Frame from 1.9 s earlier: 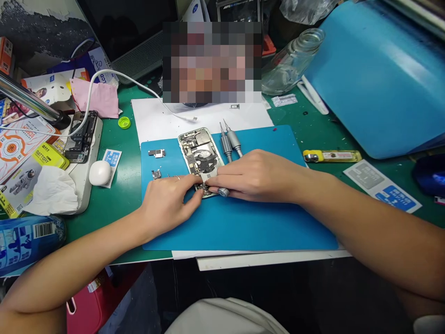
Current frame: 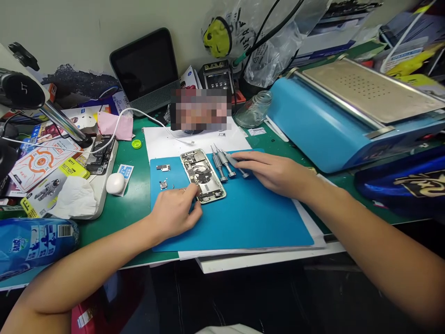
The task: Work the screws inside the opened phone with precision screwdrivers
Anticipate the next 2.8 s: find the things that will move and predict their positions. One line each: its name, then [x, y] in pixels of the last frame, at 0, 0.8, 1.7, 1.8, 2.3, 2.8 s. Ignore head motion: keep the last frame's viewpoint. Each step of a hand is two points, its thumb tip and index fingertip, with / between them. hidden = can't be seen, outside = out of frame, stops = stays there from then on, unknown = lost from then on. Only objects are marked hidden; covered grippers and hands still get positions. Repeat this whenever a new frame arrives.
right hand: [251, 169]/[231, 170] [245, 174]/[227, 171] [236, 180]/[229, 176] [236, 180]/[228, 176] [241, 179]/[227, 173] [231, 184]/[220, 178]

